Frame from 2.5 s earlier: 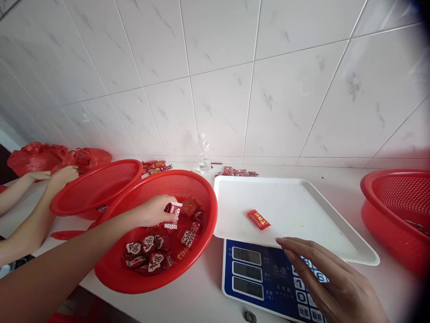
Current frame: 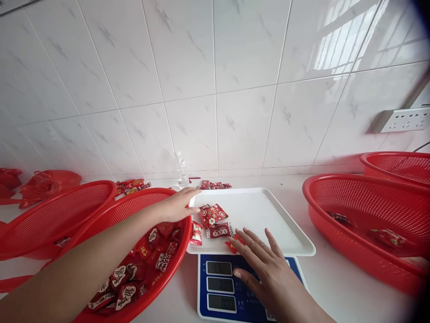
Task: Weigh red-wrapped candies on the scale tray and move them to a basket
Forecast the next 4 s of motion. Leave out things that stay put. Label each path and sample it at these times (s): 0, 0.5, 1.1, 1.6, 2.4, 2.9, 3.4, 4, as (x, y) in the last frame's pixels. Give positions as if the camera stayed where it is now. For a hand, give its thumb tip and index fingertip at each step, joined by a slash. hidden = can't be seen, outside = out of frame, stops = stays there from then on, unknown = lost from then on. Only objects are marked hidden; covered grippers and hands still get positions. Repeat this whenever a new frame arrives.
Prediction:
small orange-red candy: (234, 243) (244, 219) stops
bunch of dark red and white candies: (215, 221) (215, 221) (215, 221) (222, 221) (174, 179) hidden hidden hidden
right hand: (235, 267)/(228, 241) (237, 267)/(229, 246) (237, 269)/(230, 248) (240, 261)/(231, 242) (242, 262)/(234, 246) (241, 264)/(232, 243) (240, 265)/(232, 247) (246, 257)/(236, 245)

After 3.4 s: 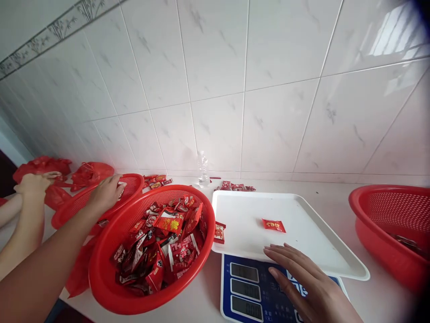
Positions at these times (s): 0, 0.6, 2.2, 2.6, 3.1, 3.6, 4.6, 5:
orange-red packet with yellow print: (169, 223) (169, 223) (169, 223) (168, 220) (193, 201) (189, 222) hidden hidden
large square red packet: hidden hidden hidden hidden hidden hidden (193, 218) (180, 194)
left hand: (126, 182)/(124, 178) (225, 236)/(232, 228) (168, 228)/(173, 207) (176, 206)/(178, 203) (190, 201)/(195, 197) (180, 241)/(182, 234) (178, 217)/(179, 208) (180, 187)/(178, 180)
right hand: (272, 272)/(262, 252) (279, 265)/(267, 250) (276, 273)/(263, 255) (277, 275)/(264, 256) stops

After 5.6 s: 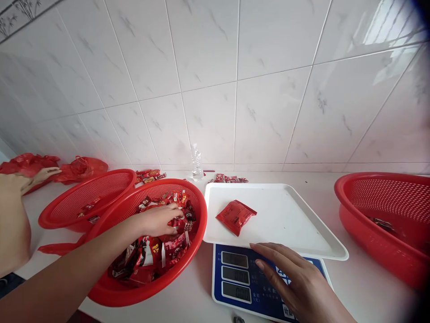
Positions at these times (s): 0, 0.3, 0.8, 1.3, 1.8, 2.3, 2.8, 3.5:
small red candy packets: hidden hidden hidden (190, 211) (186, 184) (219, 212) stops
red and white candy: hidden hidden hidden hidden hidden hidden (189, 211) (223, 204)
left hand: (177, 231)/(188, 220) (171, 231)/(176, 212) (194, 226)/(193, 208) (191, 221)/(194, 214) (190, 191)/(181, 191) (189, 222)/(190, 213) (189, 222)/(192, 217) (226, 191)/(222, 185)

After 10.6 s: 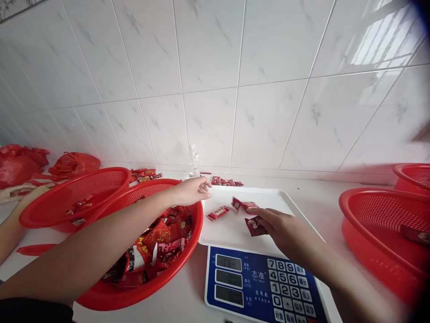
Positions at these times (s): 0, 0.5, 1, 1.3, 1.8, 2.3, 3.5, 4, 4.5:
dark maroon candy packet: (255, 226) (255, 228) (258, 228) (257, 230) (257, 229) (282, 222) (285, 219) (270, 225) (270, 225)
handful of red and white candies: (235, 206) (245, 201) (245, 201) (245, 201) (245, 201) (245, 201) (233, 203) (241, 194) (248, 199)
red and gold candy: hidden hidden hidden (177, 205) (196, 192) (239, 205) (226, 219) hidden hidden
left hand: (209, 197)/(210, 190) (179, 225)/(183, 211) (177, 216)/(180, 207) (174, 211)/(179, 212) (203, 183)/(204, 181) (218, 215)/(224, 205) (236, 248)/(238, 204) (251, 208)/(243, 193) (254, 214)/(246, 196)
right hand: (263, 218)/(246, 210) (265, 221)/(248, 212) (264, 222)/(248, 212) (265, 222)/(248, 213) (268, 221)/(249, 211) (290, 212)/(275, 208) (294, 210)/(277, 205) (280, 215)/(262, 210) (278, 215)/(261, 210)

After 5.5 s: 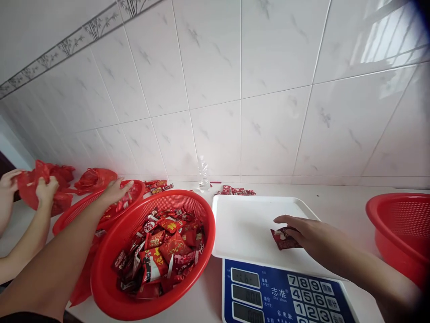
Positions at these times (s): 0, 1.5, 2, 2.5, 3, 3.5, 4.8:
dark maroon candy packet: (284, 238) (258, 234) (260, 234) (260, 238) (258, 236) (259, 236) (272, 230)
handful of assorted red candies: hidden (190, 216) (227, 211) (239, 220) (242, 229) stops
red candy with black and white print: hidden hidden hidden hidden hidden (198, 208) (235, 284)
right hand: (290, 227)/(275, 223) (266, 245)/(250, 233) (265, 237)/(253, 215) (265, 239)/(250, 238) (261, 241)/(245, 227) (265, 241)/(248, 230) (272, 223)/(258, 216)

